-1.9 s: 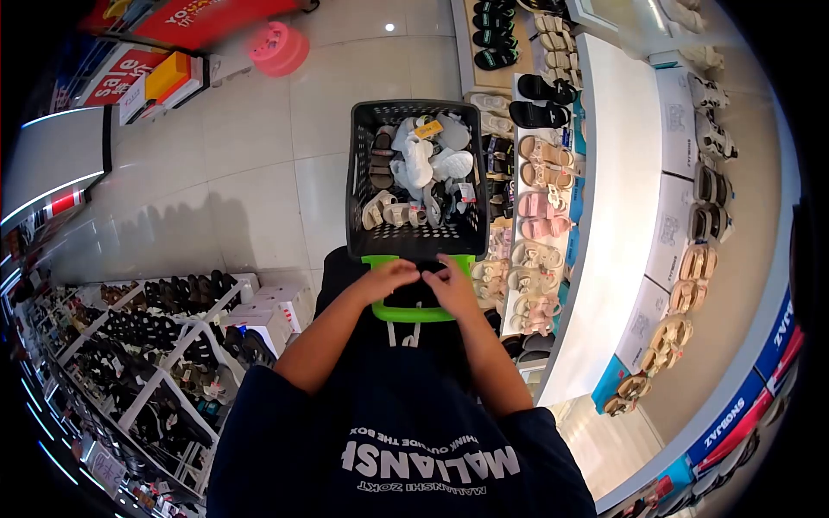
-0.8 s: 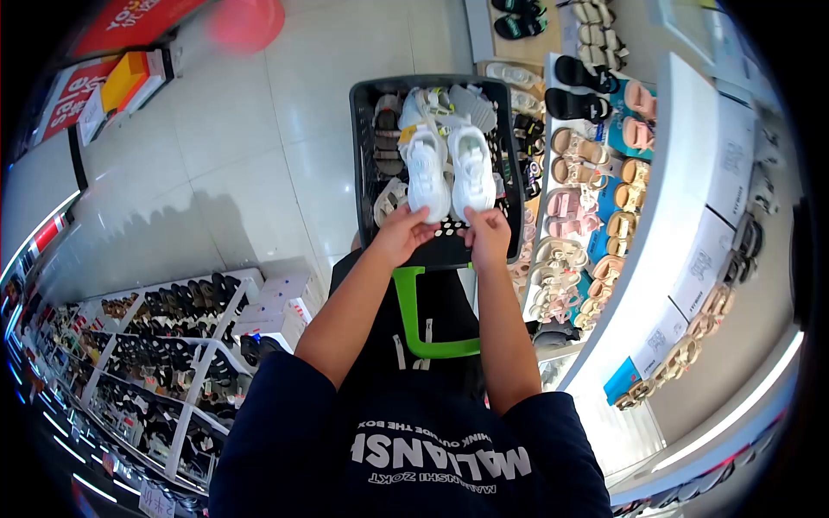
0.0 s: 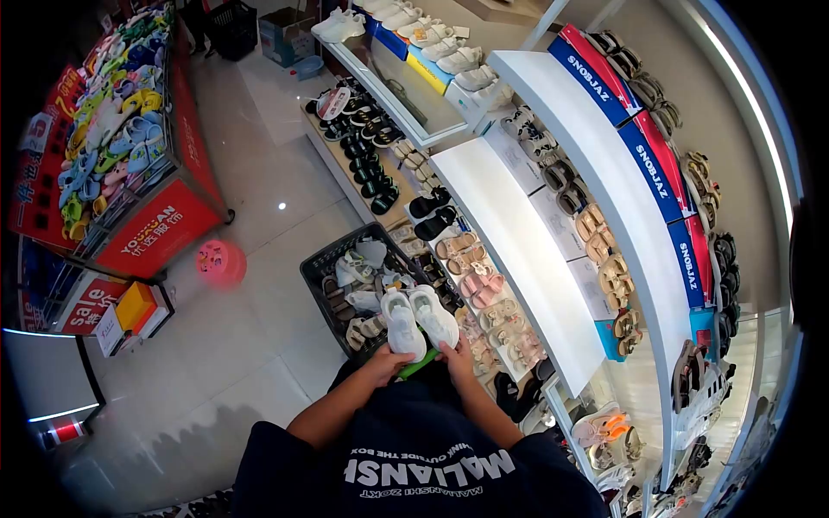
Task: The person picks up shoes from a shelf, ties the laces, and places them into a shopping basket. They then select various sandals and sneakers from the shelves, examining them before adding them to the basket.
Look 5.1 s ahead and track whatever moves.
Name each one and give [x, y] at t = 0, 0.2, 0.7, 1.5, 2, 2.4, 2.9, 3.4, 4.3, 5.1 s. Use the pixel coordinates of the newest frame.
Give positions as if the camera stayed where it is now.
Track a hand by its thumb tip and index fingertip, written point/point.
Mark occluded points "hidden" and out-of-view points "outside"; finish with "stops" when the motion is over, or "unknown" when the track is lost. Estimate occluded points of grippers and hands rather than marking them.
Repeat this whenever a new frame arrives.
white sneaker: [402, 324] [382, 304] [338, 252] [289, 177] [267, 150] [290, 130] [370, 67] [377, 69] [391, 76] [354, 42]
white sneaker: [435, 317] [417, 295] [370, 246] [320, 171] [300, 155] [317, 141] [392, 93] [397, 89] [409, 95] [366, 51]
left hand: [414, 355]/[413, 340] [393, 330]/[388, 314] [352, 261]/[342, 251] [285, 175]/[284, 170] [264, 147]/[266, 140] [281, 126]/[281, 124] [350, 66]/[352, 67] [360, 66]/[356, 69] [373, 75]/[372, 79] [343, 45]/[342, 51]
right hand: [441, 341]/[447, 331] [424, 318]/[427, 308] [377, 246]/[379, 241] [305, 165]/[312, 163] [287, 149]/[295, 147] [302, 129]/[308, 131] [364, 82]/[383, 85] [375, 77]/[395, 84] [387, 92]/[398, 97] [349, 55]/[374, 57]

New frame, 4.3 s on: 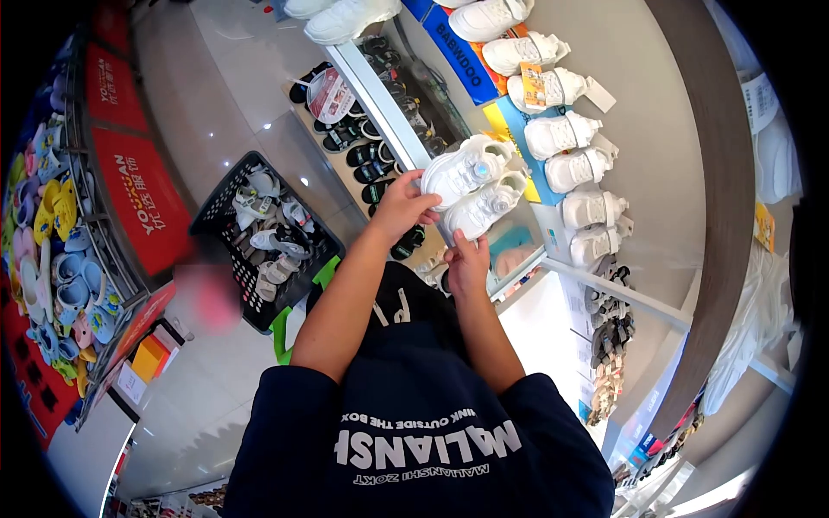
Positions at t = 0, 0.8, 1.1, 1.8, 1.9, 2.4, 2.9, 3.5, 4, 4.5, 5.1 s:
black shopping basket with green handle: [267, 240] [267, 240] [267, 240] [263, 245] [267, 246] [292, 266] [311, 294] [349, 343] [382, 374] [409, 409] [409, 409]
white sneaker: [462, 170] [384, 48] [389, 44] [389, 44] [389, 44] [389, 44] [389, 44] [389, 44] hidden hidden hidden
white sneaker: [484, 207] [410, 79] [412, 75] [412, 75] [412, 75] [412, 75] [412, 75] [412, 75] hidden hidden hidden
black and grey sneaker: [301, 245] [301, 245] [301, 245] [301, 245] [301, 245] [301, 245] [301, 245] [301, 245] [301, 245] [301, 245] [421, 397]
black and grey sneaker: hidden hidden hidden [327, 234] [327, 234] [327, 234] [327, 234] [327, 234] [327, 234] [327, 234] [436, 394]
left hand: [437, 197]/[427, 175] [364, 67]/[358, 69] [352, 164]/[340, 160] [316, 353]/[311, 345] [319, 355]/[314, 347] [334, 376]/[326, 367] [365, 403]/[355, 398] [410, 433]/[397, 429] [431, 453]/[422, 446] [438, 449]/[434, 446] [432, 408]/[421, 406]
right hand: [457, 230]/[469, 222] [380, 106]/[427, 95] [371, 176]/[403, 146] [326, 337]/[324, 331] [331, 338]/[328, 332] [345, 371]/[347, 364] [374, 395]/[373, 388] [411, 421]/[411, 416] [432, 443]/[434, 438] [451, 464]/[447, 453] [437, 406]/[430, 394]

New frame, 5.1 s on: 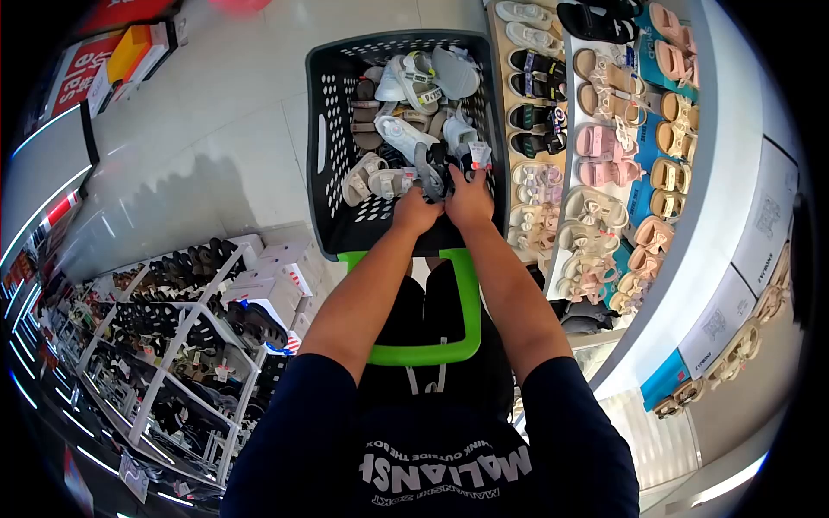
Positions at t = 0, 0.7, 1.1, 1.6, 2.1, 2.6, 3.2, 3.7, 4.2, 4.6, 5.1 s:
black and grey sneaker: [431, 172] [422, 177] [397, 274] [383, 415] [404, 426] [415, 449] [403, 406] [483, 348] hidden hidden hidden
black and grey sneaker: [464, 168] [466, 173] [480, 278] [433, 431] [437, 448] [438, 446] [444, 414] [477, 381] [722, 166] [737, 102] [740, 78]
left hand: [438, 206]/[419, 195] [415, 202]/[418, 194] [348, 299]/[378, 261] [330, 421]/[383, 391] [356, 429]/[396, 405] [363, 452]/[408, 432] [383, 438]/[399, 386] [428, 373]/[451, 341] unknown
right hand: [452, 198]/[453, 162] [471, 195]/[455, 164] [490, 354]/[488, 328] [446, 497]/[456, 500] [395, 497]/[433, 504] [402, 502]/[454, 495] [403, 451]/[444, 447] [474, 397]/[519, 390] unknown

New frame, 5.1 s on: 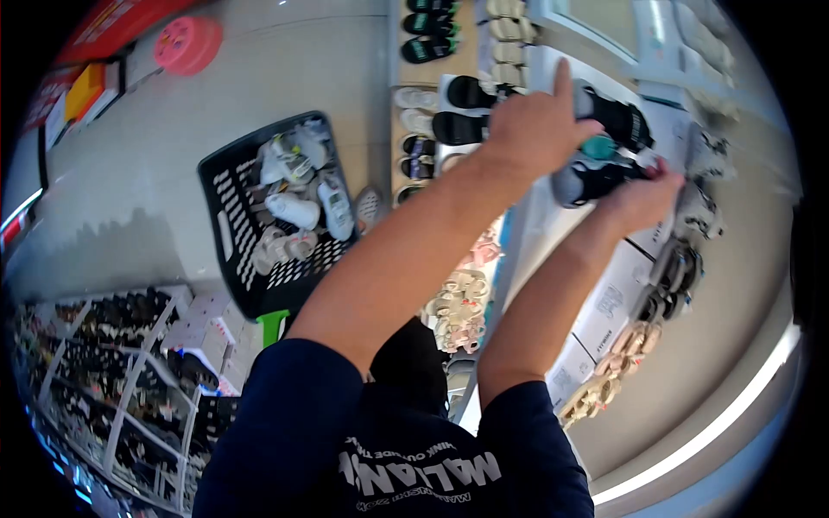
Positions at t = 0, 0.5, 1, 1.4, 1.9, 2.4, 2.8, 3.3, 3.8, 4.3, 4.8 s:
black shopping basket with green handle: [278, 214] [283, 221] [275, 233] [276, 248] [283, 255] [287, 236] stops
grey sandal with neon accents: [293, 157] [293, 157] [293, 157] [293, 157] [293, 157] [293, 157] [293, 157] [303, 174] [273, 208] [286, 234] [493, 277]
grey sandal with neon accents: [313, 142] [313, 142] [313, 142] [313, 142] [313, 142] [313, 142] [326, 177] [324, 179] [312, 202] [349, 250] [515, 310]
left hand: [597, 133]/[553, 73] [320, 318]/[315, 303] [301, 360]/[297, 336] [297, 369]/[292, 341] [297, 379]/[294, 349] [296, 328]/[289, 309] [305, 248]/[296, 233] [310, 205]/[304, 188] [279, 232]/[252, 212] [288, 307]/[280, 243] [447, 330]/[454, 275]
right hand: [680, 180]/[655, 161] [333, 280]/[341, 263] [305, 338]/[311, 321] [306, 350]/[313, 333] [303, 324]/[310, 307] [307, 238]/[341, 218] [320, 197]/[348, 192] [324, 202]/[329, 202] [310, 242]/[315, 229] [316, 313]/[333, 285] [459, 352]/[514, 326]

